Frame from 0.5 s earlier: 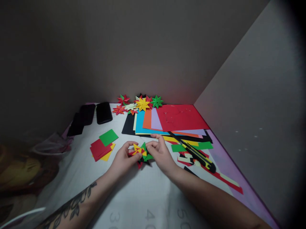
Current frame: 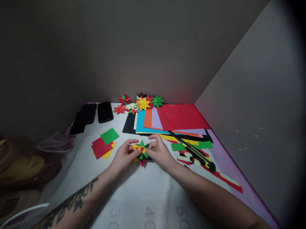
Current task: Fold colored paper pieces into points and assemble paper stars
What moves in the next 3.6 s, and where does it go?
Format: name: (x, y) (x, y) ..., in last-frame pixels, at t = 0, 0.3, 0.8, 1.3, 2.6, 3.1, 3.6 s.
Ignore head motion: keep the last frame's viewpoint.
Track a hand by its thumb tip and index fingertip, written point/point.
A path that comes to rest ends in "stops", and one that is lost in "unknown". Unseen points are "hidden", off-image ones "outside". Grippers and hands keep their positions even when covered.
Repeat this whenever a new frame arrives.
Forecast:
multicolored paper star: (142, 153) (141, 151) (140, 146) (140, 150) (138, 151) (157, 99) (154, 100)
left hand: (143, 148)/(139, 142) (141, 147)/(136, 140) (139, 146)/(135, 138) (139, 146)/(134, 140) (139, 151)/(136, 139) (135, 145)/(134, 139) (134, 145)/(137, 142)
right hand: (147, 149)/(149, 140) (144, 152)/(147, 142) (145, 150)/(148, 139) (144, 152)/(147, 141) (147, 151)/(148, 155) (165, 101)/(165, 103) (162, 101)/(161, 102)

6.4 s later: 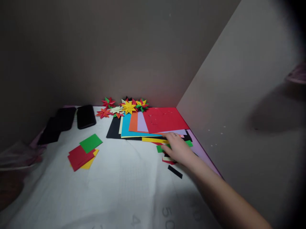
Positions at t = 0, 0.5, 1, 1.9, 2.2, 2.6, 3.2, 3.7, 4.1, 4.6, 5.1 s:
green paper square: (91, 143) (94, 142) (79, 140) (115, 169) (125, 172) (127, 173) (125, 178) (122, 178) (125, 178) (119, 178) (51, 179)
stack of colored paper squares: (81, 158) (81, 158) (81, 158) (120, 168) (126, 172) (130, 175) (128, 184) (124, 184) (128, 187) (133, 189) (69, 185)
right hand: (163, 145)/(162, 137) (129, 155)/(126, 153) (129, 159)/(126, 159) (124, 175)/(123, 168) (132, 178)/(130, 167) (136, 173)/(139, 163) (138, 180)/(140, 173) (133, 184)/(128, 183) (132, 184)/(125, 185) (137, 179)/(130, 174) (86, 170)/(78, 162)

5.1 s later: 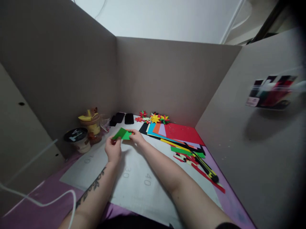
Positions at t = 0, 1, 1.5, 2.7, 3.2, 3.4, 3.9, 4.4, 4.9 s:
green paper square: (119, 134) (146, 151) (148, 149) (150, 153) (150, 154) (150, 154) (150, 154) (151, 153) (152, 150)
left hand: (120, 137)/(117, 136) (145, 149)/(142, 146) (146, 149)/(145, 147) (148, 153)/(148, 154) (147, 154)/(147, 156) (148, 154)/(146, 156) (148, 154)/(147, 156) (147, 153)/(145, 154) (148, 153)/(146, 152)
right hand: (131, 137)/(128, 132) (155, 154)/(150, 151) (155, 151)/(153, 150) (154, 152)/(154, 152) (155, 152)/(154, 153) (155, 152)/(154, 153) (154, 153)/(154, 148) (156, 151)/(157, 147) (153, 153)/(156, 143)

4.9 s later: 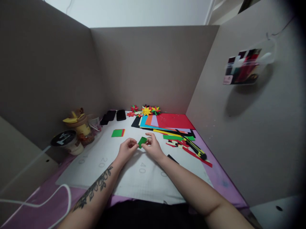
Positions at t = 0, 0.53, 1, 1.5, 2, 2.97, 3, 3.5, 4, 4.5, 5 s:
green paper square: (142, 142) (141, 142) (139, 143) (139, 137) (138, 138) (138, 139) (138, 139) (134, 139) (136, 143) (130, 146) (130, 146)
left hand: (138, 145)/(137, 144) (141, 149)/(140, 144) (140, 148)/(138, 144) (137, 142)/(137, 138) (135, 141)/(135, 138) (133, 142)/(135, 137) (134, 142)/(135, 137) (132, 141)/(131, 137) (131, 148)/(136, 146) (124, 156)/(130, 154) (124, 157)/(130, 155)
right hand: (143, 145)/(145, 135) (142, 146)/(145, 139) (149, 136)/(152, 134) (138, 139)/(138, 140) (148, 131)/(148, 133) (142, 139)/(141, 141) (142, 140)/(142, 141) (142, 146)/(135, 141) (139, 147)/(136, 148) (136, 150)/(132, 150) (135, 148)/(133, 149)

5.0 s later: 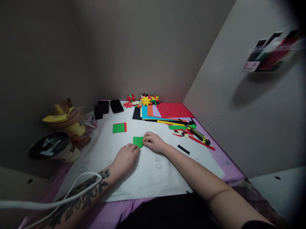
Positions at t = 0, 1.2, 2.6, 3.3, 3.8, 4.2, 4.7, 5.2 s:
left hand: (134, 155)/(140, 152) (135, 155)/(141, 150) (134, 147)/(134, 150) (134, 144)/(132, 146) (134, 144)/(133, 145) (131, 144)/(132, 142) (130, 143)/(133, 142) (130, 141)/(132, 141)
right hand: (144, 143)/(143, 144) (142, 141)/(141, 142) (142, 148)/(139, 151) (143, 148)/(138, 149) (143, 149)/(138, 150) (141, 149)/(135, 149) (141, 148)/(137, 150) (146, 144)/(140, 147)

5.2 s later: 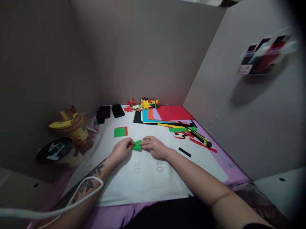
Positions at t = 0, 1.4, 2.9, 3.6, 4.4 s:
green paper square: (138, 146) (141, 138) (142, 144) (141, 145) (139, 139)
left hand: (131, 145)/(134, 145) (137, 144)/(138, 141) (138, 145)/(135, 144) (138, 146)/(139, 148) (134, 142)/(133, 145)
right hand: (147, 148)/(141, 150) (145, 141)/(144, 140) (145, 142)/(145, 145) (143, 144)/(142, 146) (151, 138)/(150, 140)

